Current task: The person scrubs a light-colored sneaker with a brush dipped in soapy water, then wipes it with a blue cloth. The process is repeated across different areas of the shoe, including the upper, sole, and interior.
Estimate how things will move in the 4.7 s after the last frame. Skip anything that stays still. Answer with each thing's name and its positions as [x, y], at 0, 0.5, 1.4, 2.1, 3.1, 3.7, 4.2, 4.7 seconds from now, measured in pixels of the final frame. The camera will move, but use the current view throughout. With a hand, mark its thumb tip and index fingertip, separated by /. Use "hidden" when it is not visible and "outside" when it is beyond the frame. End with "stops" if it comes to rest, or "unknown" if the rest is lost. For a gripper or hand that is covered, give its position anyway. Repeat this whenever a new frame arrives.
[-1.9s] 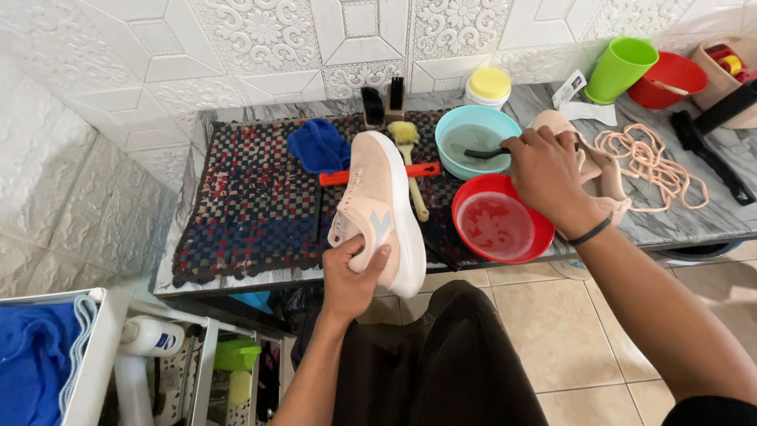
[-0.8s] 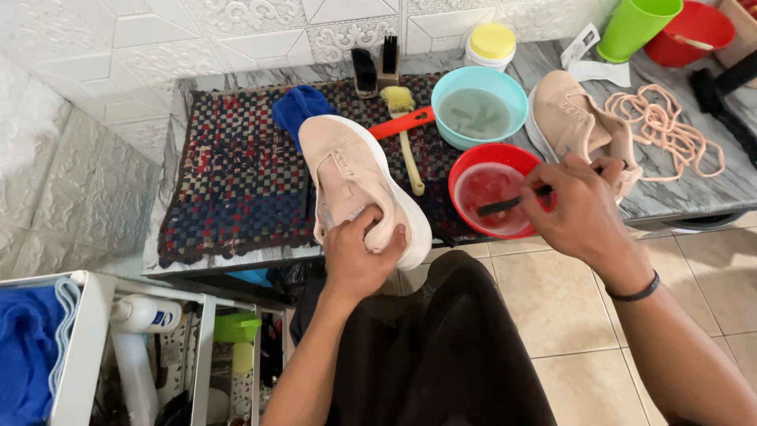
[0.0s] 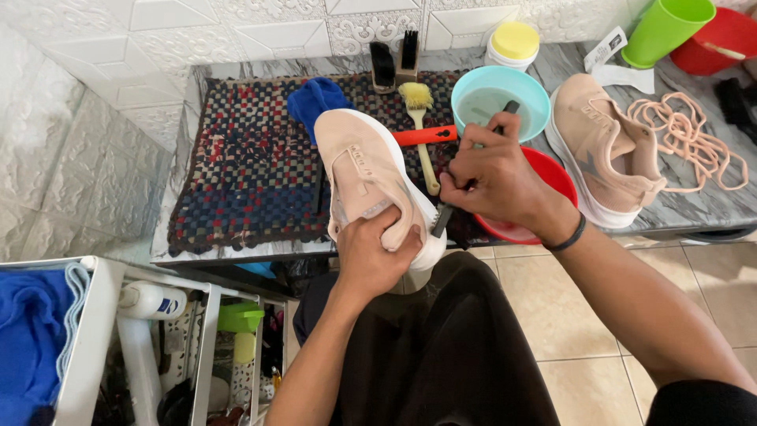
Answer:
small black scrubbing brush: [471, 173] [467, 176] [461, 179] [442, 191] [434, 229] [454, 221] [463, 210] [455, 218]
left hand: [417, 225]/[395, 238] [415, 225]/[396, 237] [411, 230]/[391, 244] [396, 236]/[374, 257] [393, 236]/[370, 260] [395, 232]/[374, 256] [394, 236]/[372, 257] [390, 237]/[370, 259]
right hand: [440, 172]/[472, 190] [436, 182]/[466, 196] [428, 189]/[459, 198] [404, 205]/[438, 214] [408, 222]/[440, 239] [423, 228]/[451, 234] [433, 212]/[450, 216] [426, 217]/[455, 229]

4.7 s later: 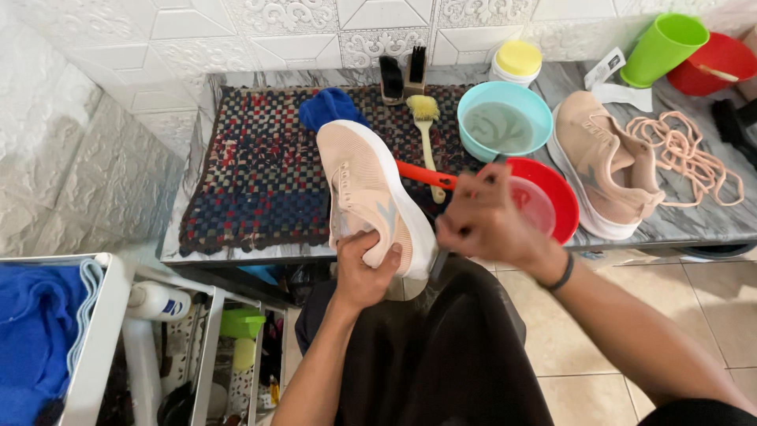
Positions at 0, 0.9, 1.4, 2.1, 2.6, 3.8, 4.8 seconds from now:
peach sneaker with white sole: [371, 196] [369, 198] [368, 205] [400, 222] [409, 222] [398, 217] [399, 226]
small black scrubbing brush: [461, 225] [478, 180] [532, 131] [551, 198] [535, 219] [500, 234] [516, 194]
left hand: [397, 242]/[378, 263] [393, 244]/[370, 269] [401, 272]/[381, 249] [434, 242]/[400, 220] [445, 215]/[422, 233] [444, 212]/[422, 239] [428, 233]/[413, 257]
right hand: [434, 223]/[461, 235] [458, 177]/[481, 191] [542, 145]/[532, 130] [571, 209]/[550, 195] [520, 193]/[546, 217] [469, 219]/[498, 251] [496, 177]/[523, 199]

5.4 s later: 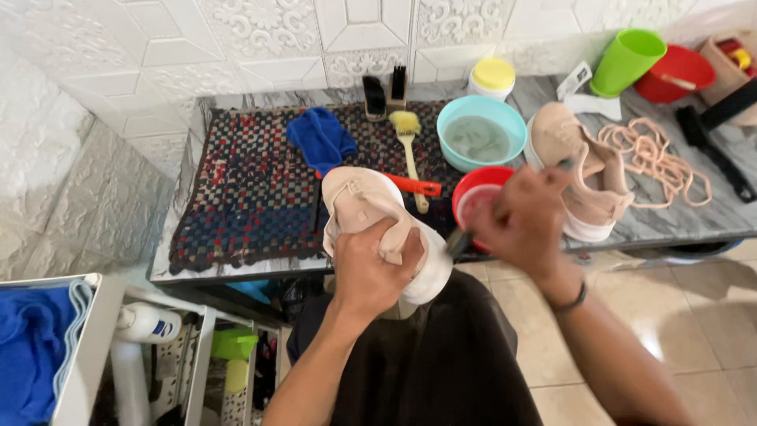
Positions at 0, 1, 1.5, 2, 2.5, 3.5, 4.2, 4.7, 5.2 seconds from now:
peach sneaker with white sole: [381, 227] [374, 227] [367, 224] [372, 220] [380, 216] [385, 202] [387, 209] [379, 211] [376, 219]
small black scrubbing brush: [497, 213] [488, 206] [478, 221] [538, 205] [530, 214] [532, 215] [527, 205] [494, 213] [499, 194]
left hand: [409, 231]/[397, 257] [394, 232]/[382, 257] [373, 222]/[364, 251] [377, 216]/[366, 245] [403, 219]/[391, 243] [423, 236]/[406, 215] [422, 222]/[403, 226] [401, 221]/[395, 232] [392, 229]/[384, 244]
right hand: [482, 198]/[504, 220] [475, 189]/[492, 212] [462, 205]/[486, 230] [541, 214]/[534, 202] [536, 224]/[525, 212] [539, 225]/[527, 215] [505, 187]/[528, 205] [473, 194]/[495, 213] [484, 176]/[505, 195]

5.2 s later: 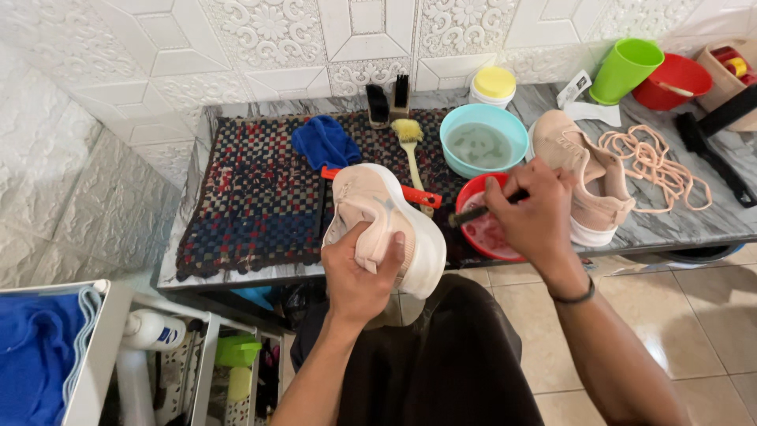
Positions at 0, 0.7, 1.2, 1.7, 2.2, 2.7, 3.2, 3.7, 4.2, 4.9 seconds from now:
peach sneaker with white sole: [383, 227] [392, 227] [392, 224] [391, 222] [388, 221] [388, 222] [387, 223] [388, 227] [332, 239] [240, 252]
small black scrubbing brush: [503, 202] [497, 237] [492, 242] [495, 242] [501, 234] [506, 226] [502, 224] [503, 202] [447, 172] hidden
left hand: [398, 237]/[391, 252] [435, 232]/[419, 245] [440, 224]/[423, 241] [438, 224]/[421, 241] [432, 224]/[418, 244] [430, 224]/[415, 245] [423, 232]/[413, 249] [416, 240]/[404, 254] [353, 270]/[337, 290] [263, 283]/[234, 261]
right hand: [487, 184]/[509, 203] [466, 217]/[491, 252] [458, 229]/[484, 262] [461, 230]/[485, 261] [470, 215]/[488, 245] [481, 212]/[501, 240] [476, 212]/[498, 236] [482, 186]/[507, 205] [456, 181]/[436, 170] [318, 147]/[320, 133]

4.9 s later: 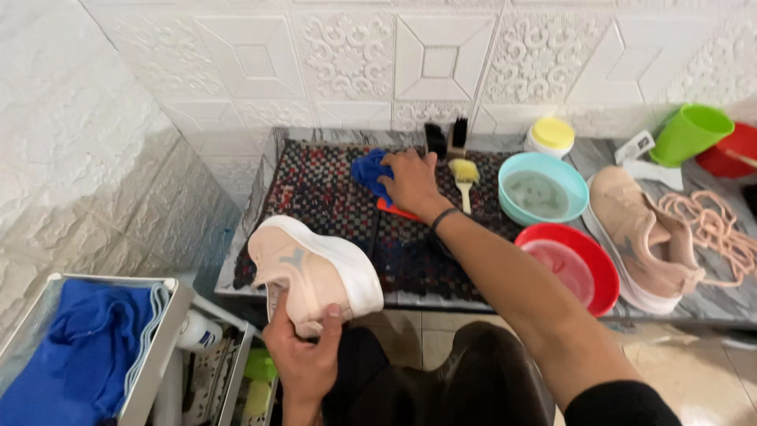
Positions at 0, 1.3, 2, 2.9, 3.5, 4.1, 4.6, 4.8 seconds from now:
peach sneaker with white sole: [312, 272] [350, 246] [330, 263] [328, 289] [399, 264] [397, 268] [441, 277] [452, 286]
small black scrubbing brush: hidden [495, 223] hidden [448, 197] [569, 158] [605, 230] [614, 255] [602, 258]
blue cloth: [375, 173] [434, 278] [403, 209] [343, 215] stops
left hand: [331, 305]/[304, 279] [409, 297]/[399, 283] [371, 299]/[342, 277] [365, 313]/[345, 300] [441, 277]/[407, 260] [472, 262]/[441, 276] [482, 269]/[436, 284] [498, 273]/[470, 282]
right hand: [380, 178]/[382, 165] [421, 241]/[428, 232] [418, 185]/[423, 187] [445, 201]/[444, 183] [570, 173]/[573, 171] [624, 240]/[611, 221] [640, 265]/[618, 256] [583, 246]/[606, 254]

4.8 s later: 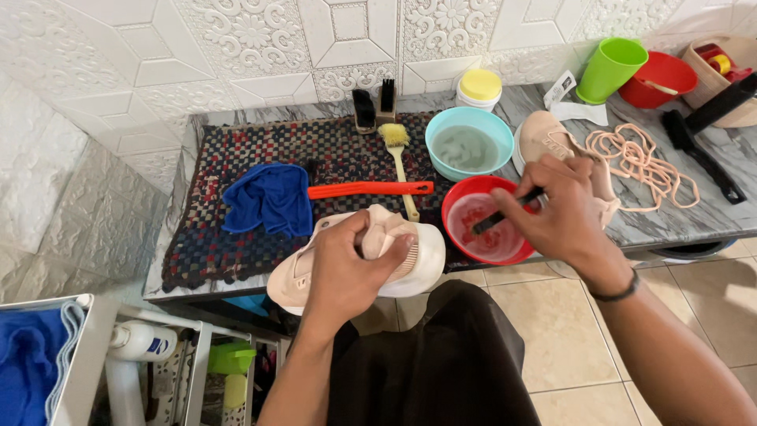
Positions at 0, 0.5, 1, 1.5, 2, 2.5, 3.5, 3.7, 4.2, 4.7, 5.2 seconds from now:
peach sneaker with white sole: [358, 258] [355, 262] [352, 269] [352, 272] [352, 273] [350, 268] [339, 274] [340, 272] [343, 265] [333, 245] [336, 240]
small black scrubbing brush: [516, 206] [471, 201] [467, 204] [463, 206] [455, 220] [470, 218] [493, 189] [470, 223] [496, 179] [512, 158] [519, 221]
left hand: [403, 237]/[377, 251] [415, 243]/[398, 252] [415, 249]/[393, 260] [408, 255]/[388, 265] [414, 258]/[387, 272] [404, 249]/[378, 265] [390, 250]/[363, 270] [389, 248]/[359, 270] [382, 245]/[350, 273] [408, 258]/[390, 225] [397, 249]/[387, 241]
right hand: [494, 197]/[516, 201] [441, 198]/[470, 212] [441, 200]/[470, 216] [436, 204]/[465, 216] [428, 213]/[458, 229] [445, 204]/[470, 226] [463, 185]/[479, 202] [446, 207]/[469, 229] [474, 165]/[500, 179] [509, 171]/[500, 157] [525, 230]/[516, 219]

